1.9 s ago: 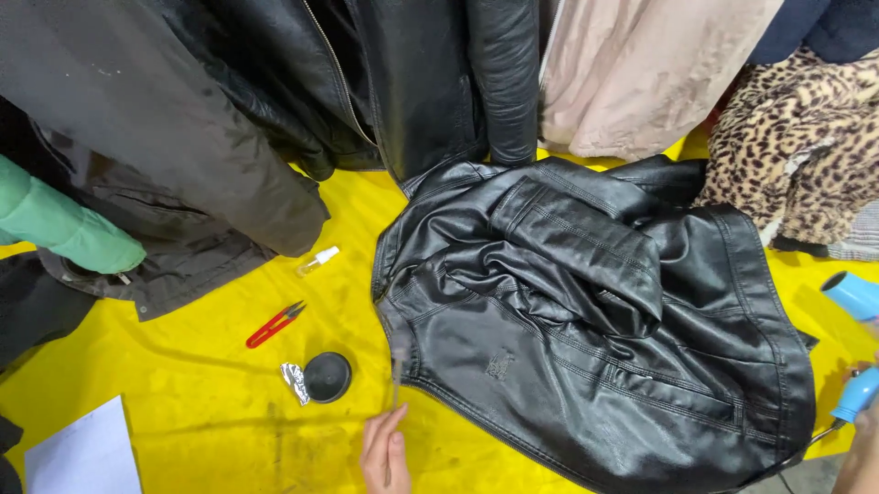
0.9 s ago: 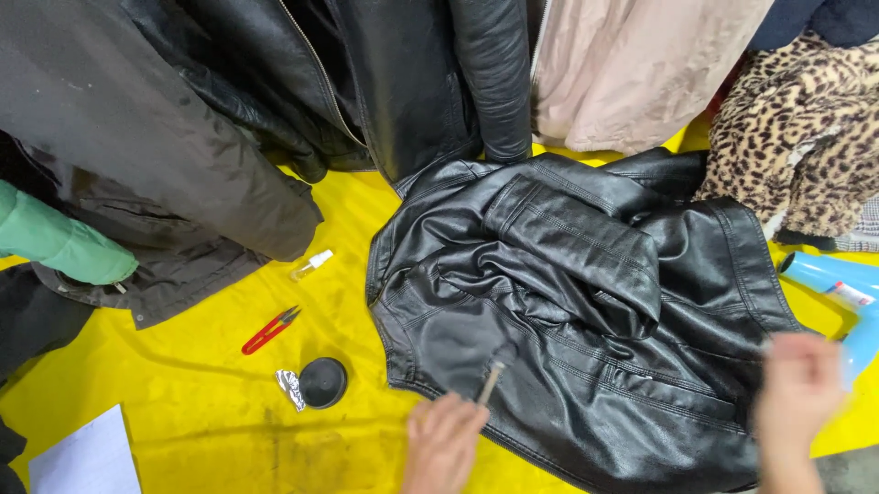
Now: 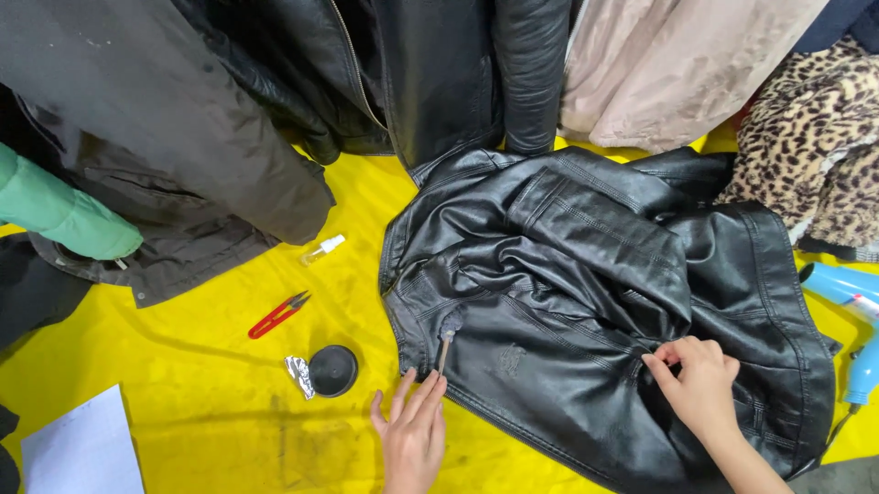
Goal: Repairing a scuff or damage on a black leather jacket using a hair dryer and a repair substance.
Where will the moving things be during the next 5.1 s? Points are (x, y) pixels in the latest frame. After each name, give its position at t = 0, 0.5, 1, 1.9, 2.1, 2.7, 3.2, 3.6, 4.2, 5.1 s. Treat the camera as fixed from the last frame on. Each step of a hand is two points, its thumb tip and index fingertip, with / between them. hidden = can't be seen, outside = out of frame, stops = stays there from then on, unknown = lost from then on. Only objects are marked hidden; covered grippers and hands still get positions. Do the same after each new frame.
small applicator brush: (444, 354) (451, 343) (462, 337) (443, 354) (470, 376) (445, 381) (426, 385) (426, 392) (513, 371) (480, 378)
left hand: (442, 408)/(447, 382) (452, 393)/(459, 369) (463, 384)/(469, 360) (440, 400)/(442, 378) (468, 422)/(478, 406) (442, 429)/(454, 414) (418, 430)/(430, 419) (418, 436)/(428, 426) (496, 414)/(509, 397) (471, 423)/(479, 410)
right hand: (649, 359)/(659, 367) (521, 369)/(529, 319) (517, 371)/(538, 310) (513, 380)/(545, 293) (512, 379)/(545, 293) (520, 369)/(544, 293) (520, 359)/(543, 295) (527, 346)/(542, 297) (540, 344)/(542, 298) (538, 343)/(543, 298)

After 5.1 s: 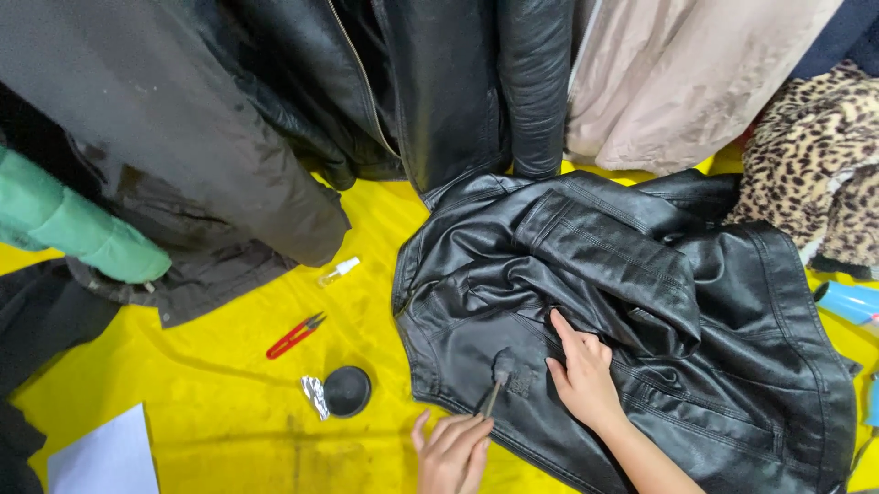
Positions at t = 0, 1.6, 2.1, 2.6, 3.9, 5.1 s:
small applicator brush: (493, 395) (486, 370) (501, 408) (430, 404) (503, 403) (483, 362)
left hand: (484, 440)/(492, 427) (487, 419)/(495, 404) (471, 453)/(463, 425) (399, 460)/(369, 454) (505, 436)/(503, 440) (487, 409)/(492, 396)
right hand: (551, 361)/(554, 316) (532, 402)/(551, 323) stops

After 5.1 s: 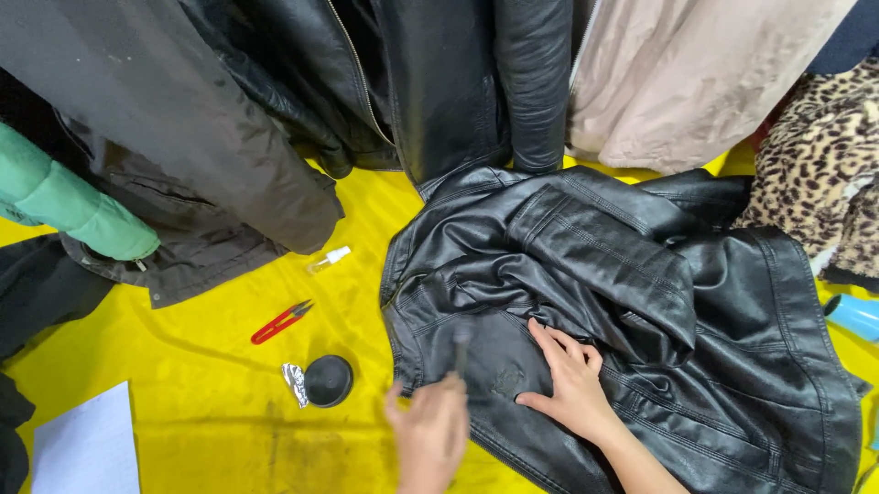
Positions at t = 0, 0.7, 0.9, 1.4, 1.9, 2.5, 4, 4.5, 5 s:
small applicator brush: (460, 357) (428, 386) (474, 422) (456, 386) (471, 380) (452, 374) (425, 339) (422, 342) (464, 334)
left hand: (461, 405)/(467, 392) (425, 434)/(430, 413) (456, 458)/(458, 467) (455, 427)/(457, 416) (469, 421)/(470, 412) (451, 417)/(457, 405) (432, 381)/(433, 372) (426, 381)/(430, 373) (458, 374)/(463, 362)
right hand: (517, 404)/(531, 326) (517, 404)/(533, 324) (516, 404)/(531, 324) (516, 403)/(531, 324) (517, 404)/(531, 325) (518, 403)/(532, 326) (508, 341)/(503, 323) (484, 285)/(494, 285) (488, 285)/(493, 289)

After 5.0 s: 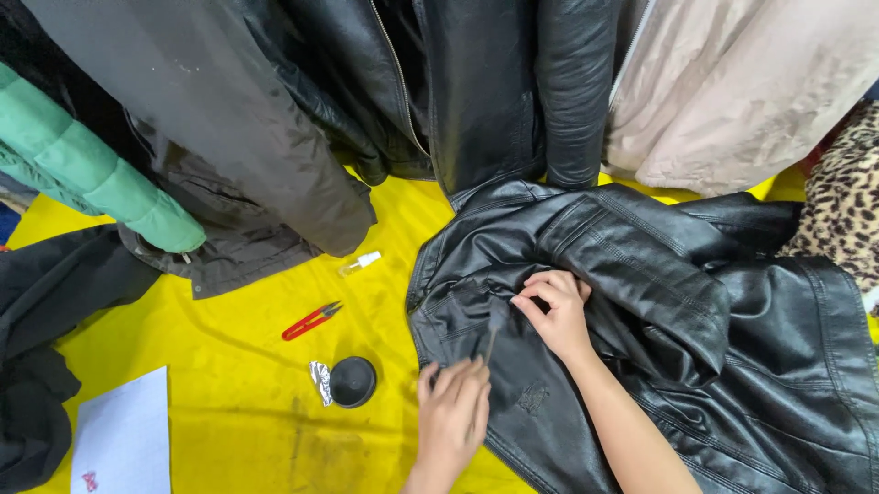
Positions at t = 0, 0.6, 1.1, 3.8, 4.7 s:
small applicator brush: (489, 346) (471, 363) (440, 396) (359, 399) (334, 404)
left hand: (481, 386)/(486, 374) (471, 391)/(476, 380) (429, 438)/(397, 426) (345, 460)/(351, 445) (325, 437)/(327, 429)

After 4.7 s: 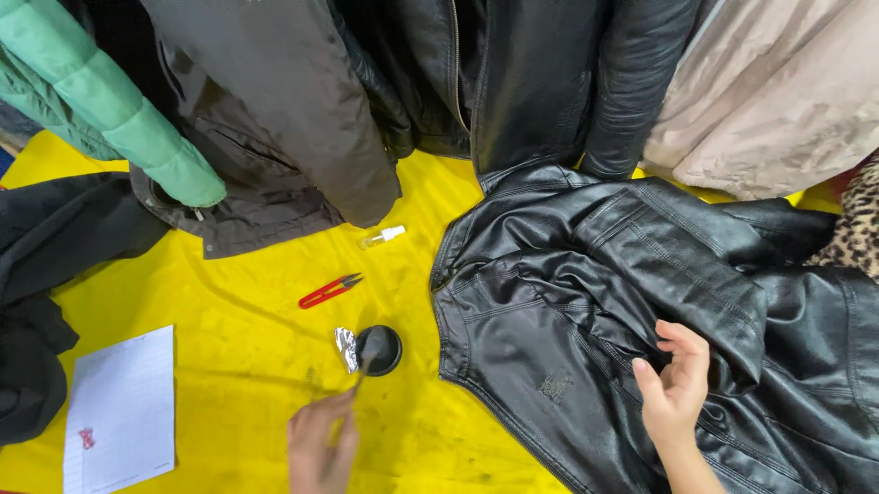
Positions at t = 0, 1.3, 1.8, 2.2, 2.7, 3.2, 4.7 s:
small applicator brush: (360, 379) (435, 364) (453, 363) (457, 383) (452, 383) (446, 371) (448, 398)
left hand: (349, 412)/(352, 403) (436, 387)/(437, 373) (462, 392)/(461, 383) (453, 411)/(454, 413) (453, 404)/(453, 412) (452, 399)/(448, 380) (443, 426)/(440, 436)
right hand: (640, 357)/(665, 330) (467, 350)/(460, 287) (468, 350)/(463, 286) stops

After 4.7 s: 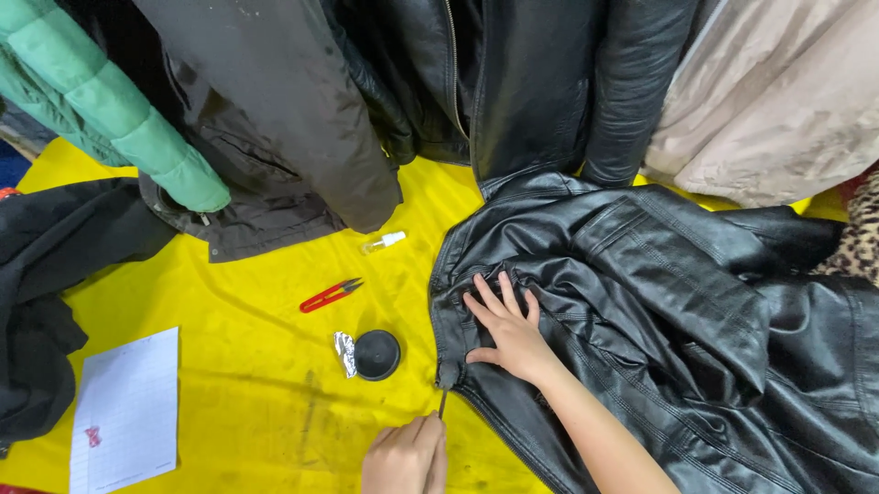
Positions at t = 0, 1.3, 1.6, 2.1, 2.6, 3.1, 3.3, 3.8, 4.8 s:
small applicator brush: (442, 403) (446, 390) (435, 356) (445, 374) (439, 392) (437, 382) (435, 344) (436, 344) (442, 411)
left hand: (437, 432)/(434, 441) (442, 411)/(442, 415) (434, 383)/(435, 368) (445, 395)/(448, 380) (437, 413)/(435, 408) (434, 410)/(435, 398) (438, 369)/(437, 366) (438, 371)/(437, 358) (436, 445)/(438, 443)
right hand: (468, 360)/(465, 296) (467, 359)/(468, 296) (469, 359)/(469, 295) (467, 359)/(468, 295) (467, 360)/(469, 297) (467, 359)/(468, 296) (468, 359)/(469, 296) (468, 360)/(469, 297) (464, 391)/(461, 306)

